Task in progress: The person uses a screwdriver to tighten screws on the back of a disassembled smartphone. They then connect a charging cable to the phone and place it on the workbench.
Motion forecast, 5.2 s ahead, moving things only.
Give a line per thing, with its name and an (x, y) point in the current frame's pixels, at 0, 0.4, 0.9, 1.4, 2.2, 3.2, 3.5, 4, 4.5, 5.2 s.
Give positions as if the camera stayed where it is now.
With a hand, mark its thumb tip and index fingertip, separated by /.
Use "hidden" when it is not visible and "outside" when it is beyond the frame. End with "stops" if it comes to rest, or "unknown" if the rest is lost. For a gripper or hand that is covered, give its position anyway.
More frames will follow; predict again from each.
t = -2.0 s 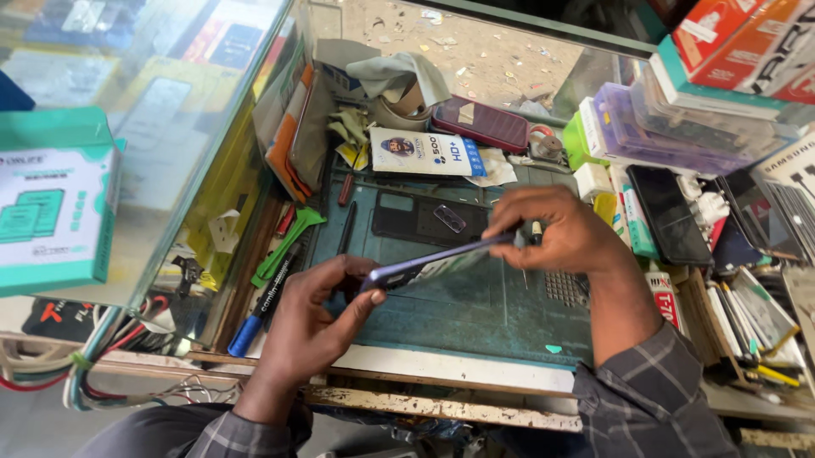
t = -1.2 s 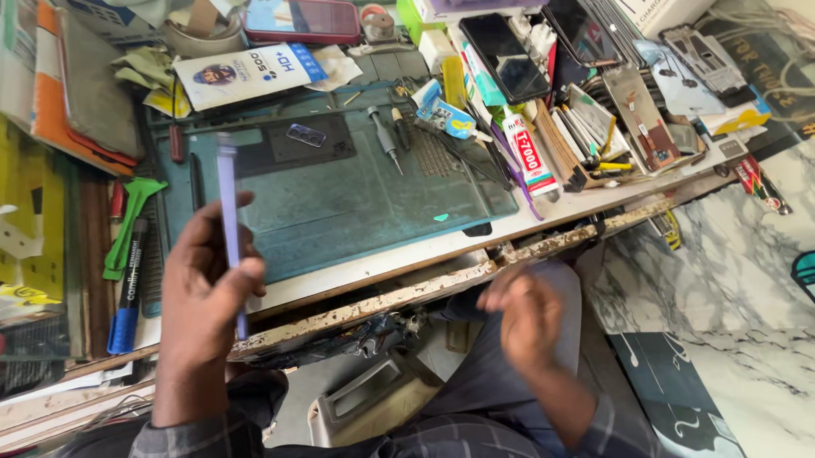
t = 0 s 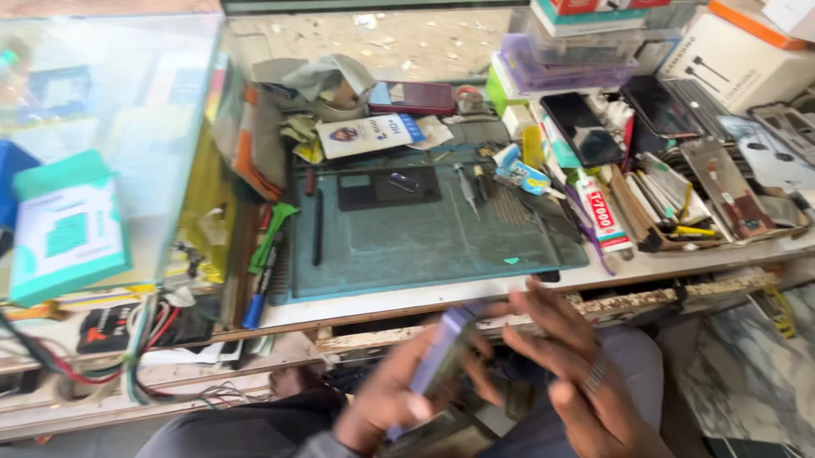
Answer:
purple-edged smartphone: (439, 360) (473, 377) (495, 384) (407, 349) (372, 314) (369, 315) (384, 305) (386, 301) stops
thin black charging cable: (595, 375) (530, 371) (535, 321) (467, 391) (544, 319) (499, 313) (469, 326) (456, 323) (452, 323) (445, 329)
left hand: (413, 406)/(467, 335) (442, 440)/(505, 388) (478, 440)/(507, 374) (409, 406)/(444, 337) (388, 338)/(400, 283) (384, 333)/(391, 288) (398, 320)/(387, 290) (425, 322)/(387, 291) (432, 324)/(387, 293) (440, 324)/(383, 295)
right hand: (570, 388)/(528, 329) (544, 312)/(487, 274) (516, 327)/(471, 296) (489, 410)/(455, 399) (614, 337)/(595, 312) (497, 351)/(498, 337) (461, 372)/(458, 357) (451, 368)/(448, 353) (454, 365)/(450, 353) (448, 363)/(445, 348)

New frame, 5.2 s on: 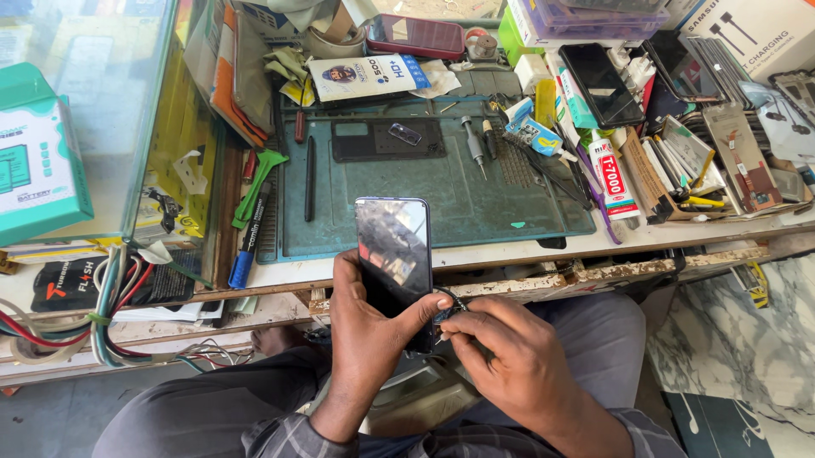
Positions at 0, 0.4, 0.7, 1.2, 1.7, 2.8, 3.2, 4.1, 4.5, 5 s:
purple-edged smartphone: (395, 267) (395, 265) (365, 256) (350, 257) (353, 252) (334, 235) (327, 220) (347, 174) stops
thin black charging cable: (452, 300) (449, 308) (457, 329) (543, 323) (508, 367) hidden hidden hidden hidden hidden
left hand: (447, 295)/(384, 261) (444, 292)/(377, 259) (415, 278)/(355, 248) (397, 274)/(342, 241) (398, 270)/(347, 239) (376, 249)/(318, 221) (366, 228)/(314, 195) (394, 193)/(318, 169) stops
right hand: (453, 336)/(453, 321) (451, 335)/(449, 320) (472, 390)/(465, 376) (617, 420)/(609, 419) (525, 383)/(519, 366) unknown

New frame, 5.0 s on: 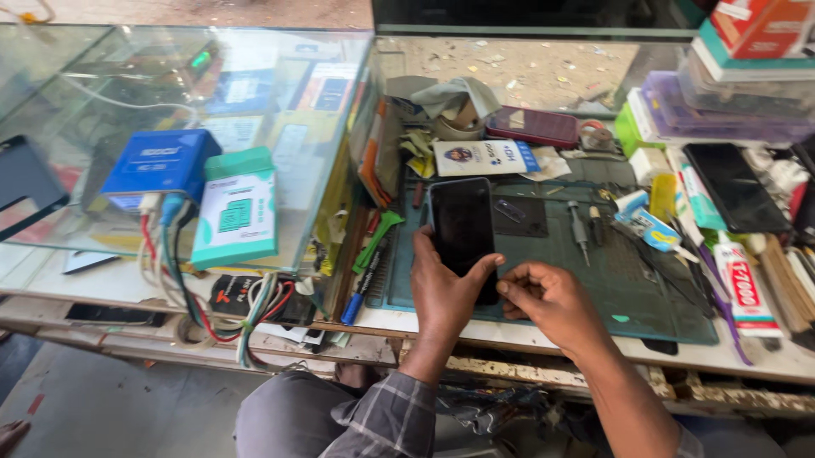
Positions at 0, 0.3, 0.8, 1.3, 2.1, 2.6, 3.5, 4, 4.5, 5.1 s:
purple-edged smartphone: (463, 237) (462, 237) (467, 237) (464, 235) (460, 235) (449, 237) (446, 234) (445, 236) (446, 244) (444, 247)
left hand: (502, 258)/(437, 230) (500, 257)/(438, 231) (503, 258)/(442, 229) (501, 256)/(442, 231) (497, 254)/(441, 232) (486, 253)/(435, 231) (478, 248)/(429, 227) (470, 249)/(434, 224) (456, 252)/(444, 228) (453, 253)/(442, 230)
right hand: (505, 289)/(503, 288) (506, 285)/(505, 290) (505, 285)/(503, 286) (511, 284)/(506, 281) (506, 285)/(500, 278) (529, 231)/(531, 230) (485, 217)/(491, 209) (500, 223)/(505, 217) (608, 193)/(625, 191) (628, 150)/(638, 139)

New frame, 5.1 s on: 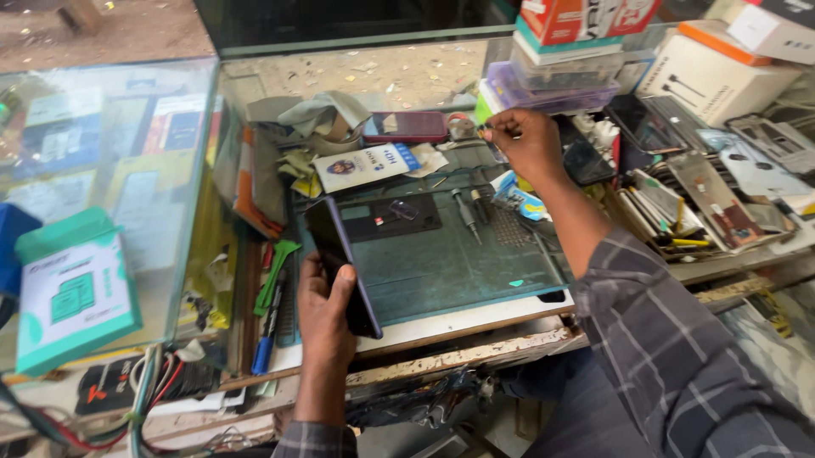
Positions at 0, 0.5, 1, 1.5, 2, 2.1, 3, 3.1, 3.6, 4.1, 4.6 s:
purple-edged smartphone: (341, 265) (349, 260) (402, 261) (372, 257) stops
black smartphone with blue lock screen: (583, 156) (583, 156) (583, 156) (564, 133) (565, 142) (564, 141) (579, 129) (579, 128) (576, 124) (582, 120) (575, 134)
left hand: (349, 268)/(337, 248) (355, 267)/(339, 247) (416, 274)/(393, 254) (388, 265)/(363, 247) (377, 261)/(361, 253) (376, 260)/(360, 252) (384, 263)/(361, 248) stops
right hand: (484, 136)/(489, 125) (601, 227)/(611, 214) (459, 340)/(461, 302) (551, 156)/(575, 146) (548, 151)/(591, 144) (549, 151)/(592, 143) (564, 159)/(612, 127) (563, 160)/(612, 126) (562, 157)/(612, 117) (565, 152)/(616, 109) (560, 160)/(608, 130)

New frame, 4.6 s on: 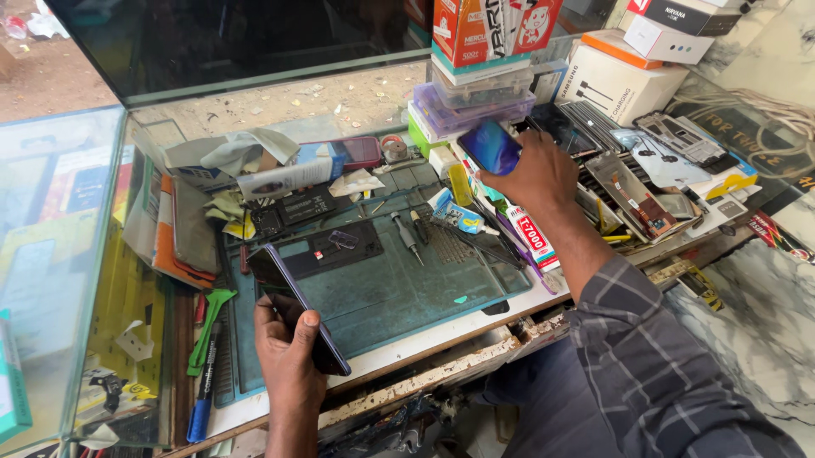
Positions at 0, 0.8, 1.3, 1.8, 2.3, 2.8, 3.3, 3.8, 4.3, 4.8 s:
purple-edged smartphone: (298, 309) (304, 301) (315, 322) (319, 325) (318, 327) (319, 326) (322, 324) (320, 326) (316, 328) (312, 331)
thin metal pry tool: hidden hidden hidden (374, 306) (384, 306) (392, 295) (427, 275) (410, 296) (381, 307) hidden
left hand: (313, 312)/(290, 293) (304, 311)/(264, 281) (297, 318)/(282, 319) (311, 328)/(289, 324) (312, 330)/(291, 328) stops
right hand: (483, 177)/(522, 144) (348, 342)/(363, 327) (396, 294)/(392, 275) (381, 310)/(364, 297) (380, 316)/(377, 306) (387, 304)/(389, 297) (435, 274)/(448, 256) (391, 309)/(390, 299) (376, 317)/(373, 307) (366, 329)/(362, 316)

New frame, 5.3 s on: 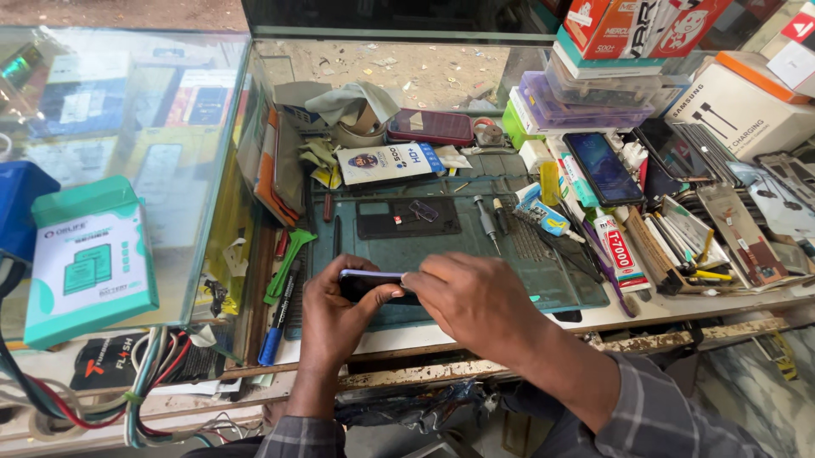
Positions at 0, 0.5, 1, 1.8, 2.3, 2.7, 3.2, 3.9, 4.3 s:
purple-edged smartphone: (379, 285) (377, 274) (481, 245) (426, 249) (455, 249) (496, 257) (492, 250) (493, 263) (483, 272)
thin metal pry tool: hidden hidden (541, 271) (495, 262) (478, 236) hidden hidden (547, 249) (524, 268)
left hand: (399, 293)/(379, 281) (407, 283)/(384, 264) (499, 260)/(480, 234) (455, 263)/(430, 249) (472, 256)/(452, 245) (513, 278)/(495, 216) (518, 266)/(474, 231) (473, 283)/(474, 250) (478, 291)/(480, 257)
right hand: (414, 299)/(409, 283) (407, 281)/(406, 264) (512, 257)/(516, 242) (465, 259)/(468, 244) (479, 256)/(484, 240) (529, 257)/(530, 241) (553, 243)/(552, 227) (525, 247)/(524, 231) (518, 265)/(514, 253)

